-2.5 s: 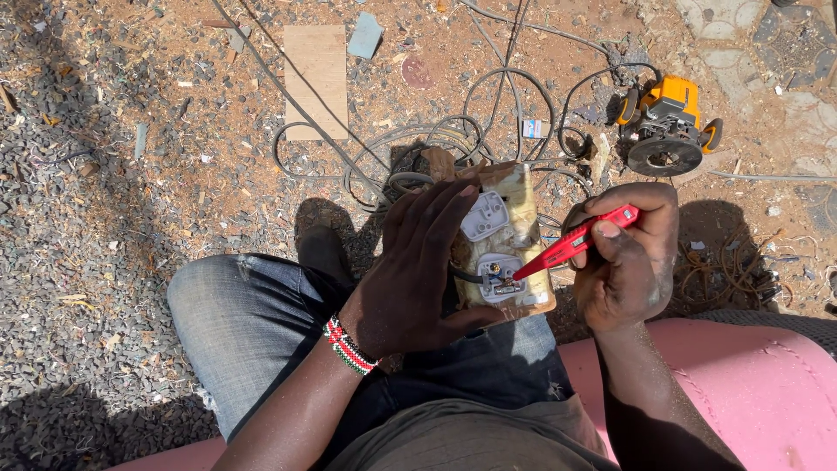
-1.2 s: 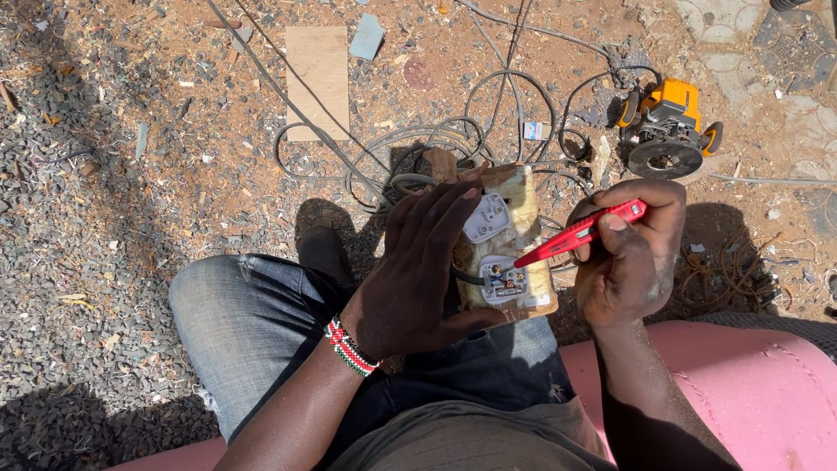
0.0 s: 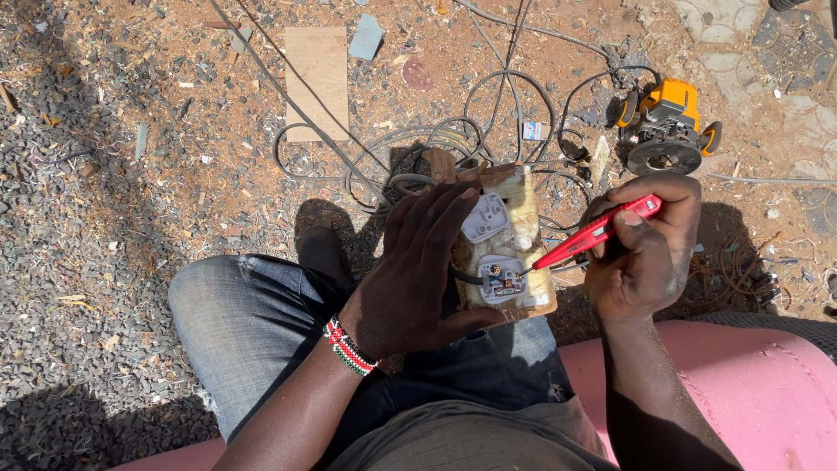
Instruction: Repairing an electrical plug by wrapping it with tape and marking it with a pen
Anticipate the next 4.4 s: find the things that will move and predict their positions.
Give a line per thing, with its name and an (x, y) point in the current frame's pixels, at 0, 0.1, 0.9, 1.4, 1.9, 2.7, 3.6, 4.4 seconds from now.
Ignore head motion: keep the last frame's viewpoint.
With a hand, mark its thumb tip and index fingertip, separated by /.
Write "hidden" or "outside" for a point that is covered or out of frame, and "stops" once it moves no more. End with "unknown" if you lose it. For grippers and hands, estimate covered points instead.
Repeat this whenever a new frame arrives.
red tester screwdriver: (596, 232) (594, 232) (586, 236) (584, 237) (585, 238) (568, 242) (564, 279) (556, 274)
right hand: (624, 220)/(627, 199) (621, 221)/(622, 201) (609, 226)/(612, 207) (607, 224)/(609, 206) (607, 228)/(608, 207) (590, 228)/(591, 212) (531, 238)/(557, 248) (541, 234)/(557, 245)

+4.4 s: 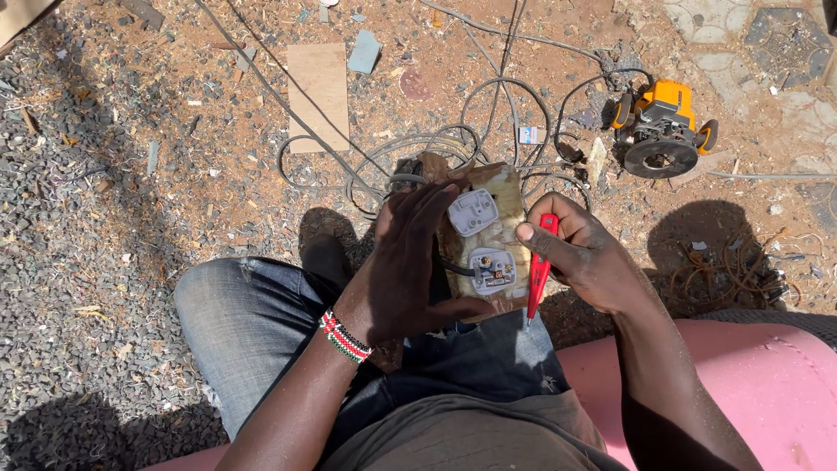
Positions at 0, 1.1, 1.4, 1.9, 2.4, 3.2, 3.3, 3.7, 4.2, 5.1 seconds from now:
red tester screwdriver: (540, 266) (551, 233) (552, 233) (563, 232) (566, 229) (803, 442) (815, 460) hidden hidden hidden
white plug cover: (472, 212) (472, 212) (472, 212) (472, 212) (472, 212) (472, 212) (474, 209) (481, 210) (504, 267) (509, 262)
yellowed socket on wooden block: (484, 242) (489, 239) (489, 239) (488, 240) (489, 238) (499, 245) (508, 239) stops
left hand: (490, 309)/(452, 194) (489, 311)/(449, 196) (488, 311)/(450, 197) (488, 310)/(450, 197) (487, 311)/(452, 196) (486, 285)/(456, 191) (470, 237)/(451, 180) (479, 219)/(465, 175) (499, 271)/(509, 255) (507, 290)/(520, 271)
right hand: (524, 227)/(540, 238) (575, 223)/(573, 201) (576, 221)/(575, 200) (587, 222)/(584, 199) (590, 218)/(589, 198) (822, 404)/(836, 434) (827, 411)/(834, 435) (796, 367)/(795, 366) (495, 309)/(521, 241) (512, 298)/(528, 246)

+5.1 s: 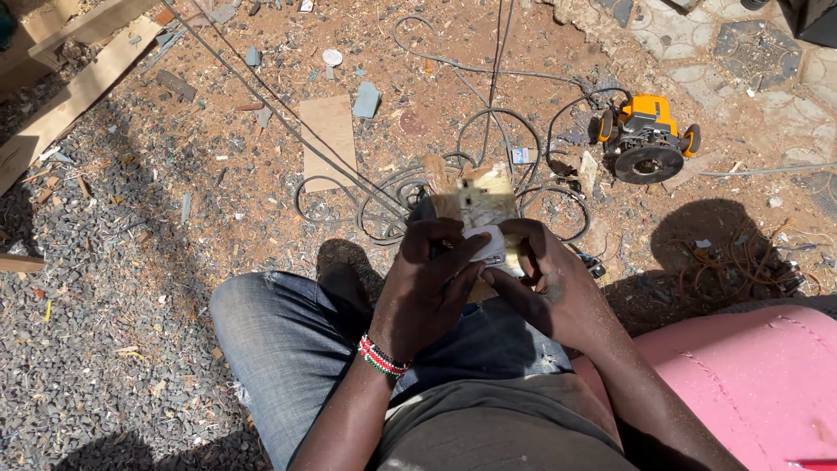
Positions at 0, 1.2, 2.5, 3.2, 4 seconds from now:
left hand: (481, 261)/(488, 243) (482, 271)/(467, 215) (512, 271)/(492, 224) (505, 268)/(492, 221) (474, 233)/(473, 209)
right hand: (488, 270)/(497, 226) (512, 245)/(488, 226) (511, 264)/(502, 227) (508, 234)/(509, 234) (500, 225)/(485, 216)

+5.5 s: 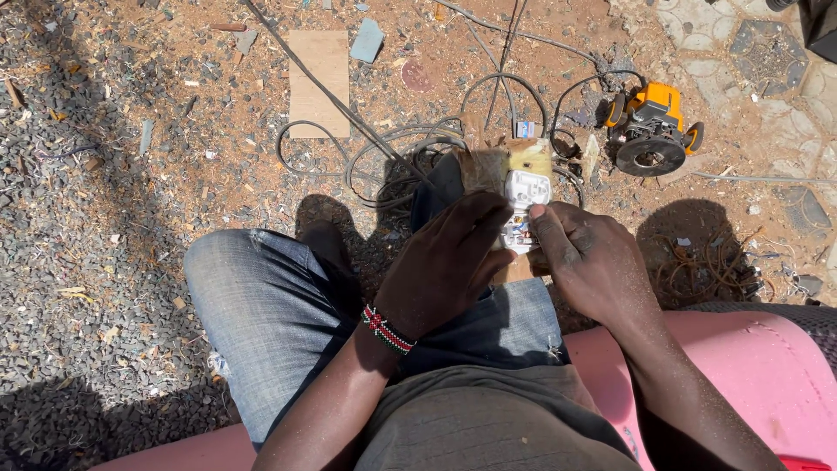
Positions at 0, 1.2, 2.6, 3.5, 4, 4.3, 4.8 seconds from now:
white plug body with cord: (518, 233) (520, 232) (513, 239) (519, 234) (519, 233) (529, 231) (538, 237)
white plug cover: (528, 191) (526, 190) (525, 219) (523, 227) (520, 231) (528, 230) (534, 250)
left hand: (513, 258)/(510, 208) (515, 257)/(512, 207) (513, 261)/(498, 193) (514, 261)/(505, 206) (514, 261)/(491, 214) (521, 264)/(509, 209) (510, 267)/(516, 231)
right hand: (538, 213)/(543, 239) (571, 190)/(553, 223) (534, 238)/(545, 226) (529, 239)/(525, 214) (529, 234)/(543, 242) (538, 234)/(550, 235) (542, 261)/(550, 240)

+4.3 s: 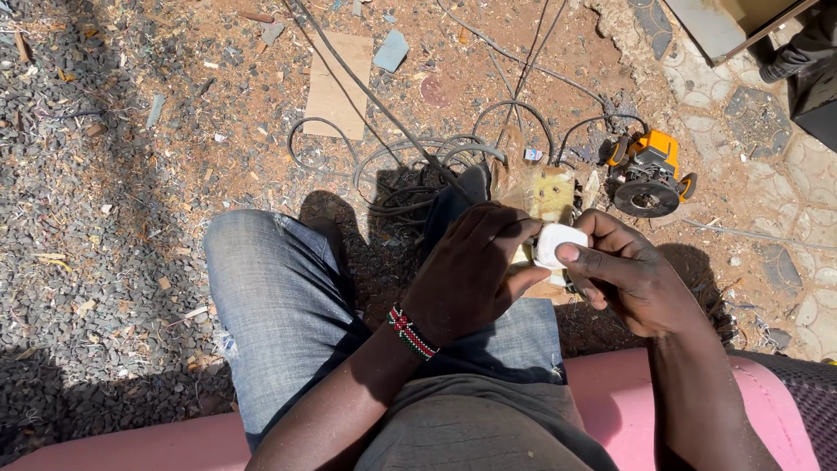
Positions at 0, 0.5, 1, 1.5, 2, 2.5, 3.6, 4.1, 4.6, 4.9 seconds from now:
white plug body with cord: (557, 247) (570, 253) (562, 268) (559, 272) (561, 276) (560, 286) (549, 294) (551, 280) (549, 253) (547, 242)
white plug cover: (562, 245) (572, 264) (563, 276) (562, 278) (567, 280) (567, 293) (556, 298) (559, 286) (562, 250) (556, 242)
left hand: (547, 278)/(543, 224) (543, 279)/(559, 243) (547, 281)/(565, 251) (545, 289)/(559, 248) (550, 290)/(554, 259) (545, 294)/(546, 274) (531, 296)/(542, 277) (538, 295)/(539, 266) (534, 275)/(518, 217) (536, 268)/(549, 215)
right hand: (565, 251)/(576, 254) (567, 278)/(576, 259) (552, 292)/(565, 269) (550, 296)/(560, 271) (553, 296)/(551, 268) (545, 302)/(556, 266) (565, 307)/(563, 258) (564, 298)/(576, 258) (552, 272)/(557, 266) (535, 260)/(544, 262)

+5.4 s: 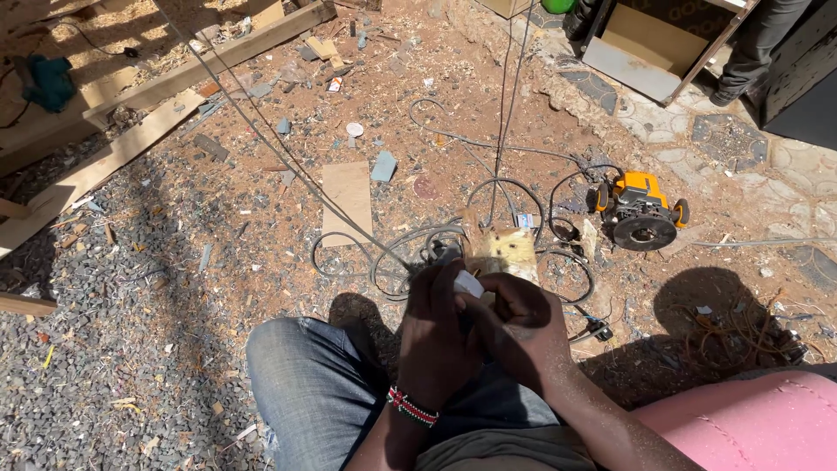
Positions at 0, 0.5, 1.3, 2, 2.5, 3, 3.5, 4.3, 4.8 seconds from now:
white plug body with cord: (469, 284) (439, 295) (435, 303) (402, 296) (399, 308) (402, 304) (352, 295) (350, 292) hidden
white plug cover: (466, 285) (437, 296) (426, 305) (393, 298) (393, 310) (397, 306) (346, 296) (346, 291) hidden
yellowed socket on wooden block: (506, 266) (506, 266) (506, 266) (506, 266) (506, 266) (506, 266) (506, 266) (539, 200) (675, 178)
left hand: (463, 301)/(460, 259) (434, 310)/(436, 266) (459, 297)/(448, 280) (418, 301)/(419, 266) (418, 302)/(415, 296) (409, 297)/(412, 303) (365, 301)/(365, 293) (364, 272)/(371, 281) (383, 241)/(388, 249)
right hand: (461, 299)/(468, 299) (440, 310)/(443, 297) (544, 295)/(539, 262) (496, 283)/(468, 266) (437, 302)/(453, 311) (425, 290)/(426, 311) (596, 252)/(575, 246) (538, 186)/(525, 186) (698, 179)/(674, 191)

